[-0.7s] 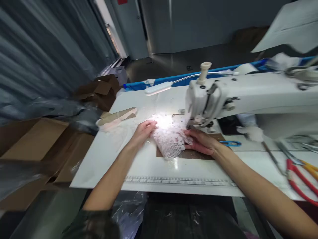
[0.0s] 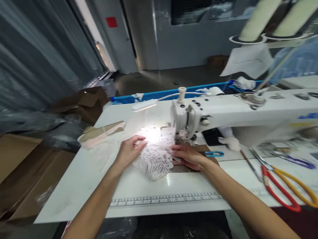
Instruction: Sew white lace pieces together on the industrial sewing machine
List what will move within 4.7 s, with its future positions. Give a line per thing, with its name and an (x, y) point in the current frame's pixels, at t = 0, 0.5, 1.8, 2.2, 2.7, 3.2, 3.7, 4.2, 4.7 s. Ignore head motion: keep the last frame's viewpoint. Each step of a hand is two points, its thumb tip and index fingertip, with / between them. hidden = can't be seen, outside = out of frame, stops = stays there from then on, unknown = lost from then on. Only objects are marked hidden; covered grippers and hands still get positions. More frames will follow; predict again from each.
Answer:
white lace cup piece: (156, 159) (158, 163) (130, 190) (120, 182) (112, 170) stops
white lace cup piece: hidden hidden (156, 164) (150, 157) (154, 152) (147, 162) (153, 167) (167, 165) (165, 166)
left hand: (148, 144)/(147, 141) (146, 149)/(147, 149) (113, 177)/(113, 181) (101, 165)/(103, 168) (149, 158)/(149, 157) (152, 184)/(154, 178) (148, 153)/(148, 155) (168, 149)/(165, 141) (169, 151)/(165, 143)
right hand: (169, 156)/(166, 152) (173, 157)/(166, 151) (162, 167)/(157, 164) (154, 157)/(156, 160) (162, 142)/(163, 144) (156, 151)/(152, 145) (164, 169)/(157, 160) (173, 152)/(172, 150) (173, 153)/(171, 149)

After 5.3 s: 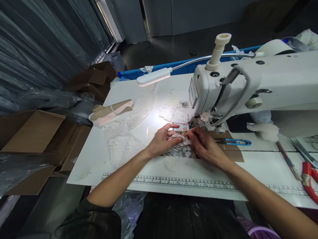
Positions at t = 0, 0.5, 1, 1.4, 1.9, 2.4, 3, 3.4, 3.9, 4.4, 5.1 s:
white lace cup piece: (178, 152) (177, 153) (176, 156) (179, 154) (179, 157) (182, 153) (180, 156) (182, 153) (163, 138) (160, 136) (160, 135)
left hand: (185, 140)/(181, 128) (185, 138)/(180, 129) (186, 147)/(185, 136) (184, 142)/(184, 131) (184, 145)/(186, 133) (183, 142)/(184, 129) (184, 141)/(182, 126) (182, 142)/(182, 126) (160, 123)/(159, 117) (155, 121)/(154, 114) (157, 125)/(158, 120)
right hand: (190, 135)/(188, 138) (186, 141)/(183, 136) (185, 150)/(175, 138) (188, 141)/(185, 142) (188, 146)/(184, 143) (193, 137)/(184, 137) (187, 143)/(186, 144) (191, 142)/(187, 139) (174, 139)/(169, 135) (159, 121)/(156, 120) (159, 124)/(160, 126)

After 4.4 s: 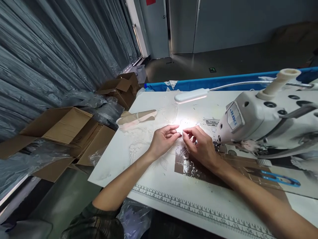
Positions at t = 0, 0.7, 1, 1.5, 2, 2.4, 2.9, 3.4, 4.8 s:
white lace cup piece: (186, 151) (184, 150) (184, 150) (183, 150) (184, 152) (183, 151) (184, 148) (176, 147) (180, 151)
left hand: (182, 135)/(181, 128) (184, 140)/(184, 134) (182, 139)/(183, 134) (183, 141)/(182, 135) (184, 144)/(185, 138) (184, 142)/(183, 136) (182, 139)/(181, 134) (179, 132)/(177, 137) (183, 145)/(183, 136)
right hand: (186, 136)/(182, 134) (185, 139)/(185, 140) (187, 136)/(186, 139) (185, 140)/(183, 140) (184, 141)/(185, 144) (186, 140)/(185, 143) (186, 143)/(186, 133) (185, 141)/(178, 140) (185, 143)/(186, 146)

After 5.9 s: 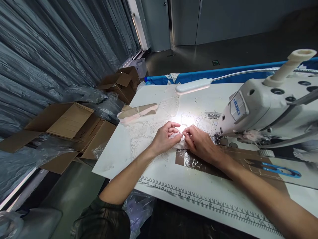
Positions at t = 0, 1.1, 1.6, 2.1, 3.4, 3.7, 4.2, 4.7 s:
white lace cup piece: (181, 142) (182, 138) (185, 142) (184, 144) (184, 149) stops
blue thread snips: (276, 169) (276, 169) (276, 169) (276, 169) (197, 139) stops
left hand: (183, 137)/(181, 128) (182, 131)/(178, 123) (188, 140)/(193, 136) (192, 134)/(187, 133) (188, 127)/(189, 126) (191, 127)/(192, 130) (191, 126)/(192, 131) (190, 127)/(192, 134)
right hand: (185, 136)/(185, 138) (182, 134)/(182, 132) (187, 132)/(184, 131) (234, 182)/(223, 170) (191, 139)/(190, 146) stops

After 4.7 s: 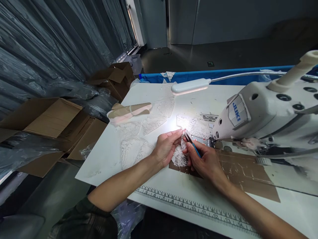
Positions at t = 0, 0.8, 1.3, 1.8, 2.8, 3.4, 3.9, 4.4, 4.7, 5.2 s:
white lace cup piece: (180, 153) (185, 189) (183, 177) (188, 176) (192, 175) (187, 176) (188, 176) (189, 181) (190, 182) (188, 188)
blue thread snips: (193, 145) (209, 144) (219, 170) (235, 186) (225, 163) (222, 173) (221, 168) (219, 168) (222, 166) (223, 177)
left hand: (186, 131)/(187, 138) (192, 183)/(206, 157) (193, 162)/(197, 148) (199, 156)/(199, 152) (199, 160)/(200, 149) (196, 154)/(196, 145) (200, 159)/(197, 145) (203, 171)/(201, 150) (206, 169)/(201, 161) (206, 179)/(197, 181)
right hand: (186, 144)/(184, 152) (198, 142)/(186, 136) (200, 171)/(198, 169) (212, 174)/(204, 170) (206, 161)/(208, 162) (204, 166)/(204, 159) (206, 163)/(202, 158) (201, 166)/(200, 166) (202, 163)/(202, 163) (207, 174)/(202, 169)

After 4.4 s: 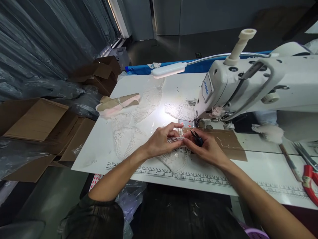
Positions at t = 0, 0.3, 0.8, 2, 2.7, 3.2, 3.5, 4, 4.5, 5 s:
white lace cup piece: (175, 154) (176, 155) (174, 159) stops
blue thread snips: (197, 139) (200, 137) (200, 144) (198, 147) (202, 142) (201, 142) (198, 145) (199, 141) (194, 142) (199, 141)
left hand: (186, 144)/(184, 129) (188, 141)/(185, 138) (187, 149)/(181, 152) (187, 152)/(183, 153) (186, 151)/(188, 142) (185, 146)/(186, 137) (185, 149)/(186, 139) (189, 146)/(191, 141) (186, 149)/(185, 150) (185, 148)/(183, 149)
right hand: (185, 141)/(184, 142) (185, 138)/(186, 139) (189, 146)/(186, 143) (187, 152)/(189, 151) (191, 143)/(190, 142) (191, 143)/(187, 142) (189, 148)/(188, 148) (189, 143)/(192, 146) (185, 144)/(190, 149) (188, 145)/(188, 146)

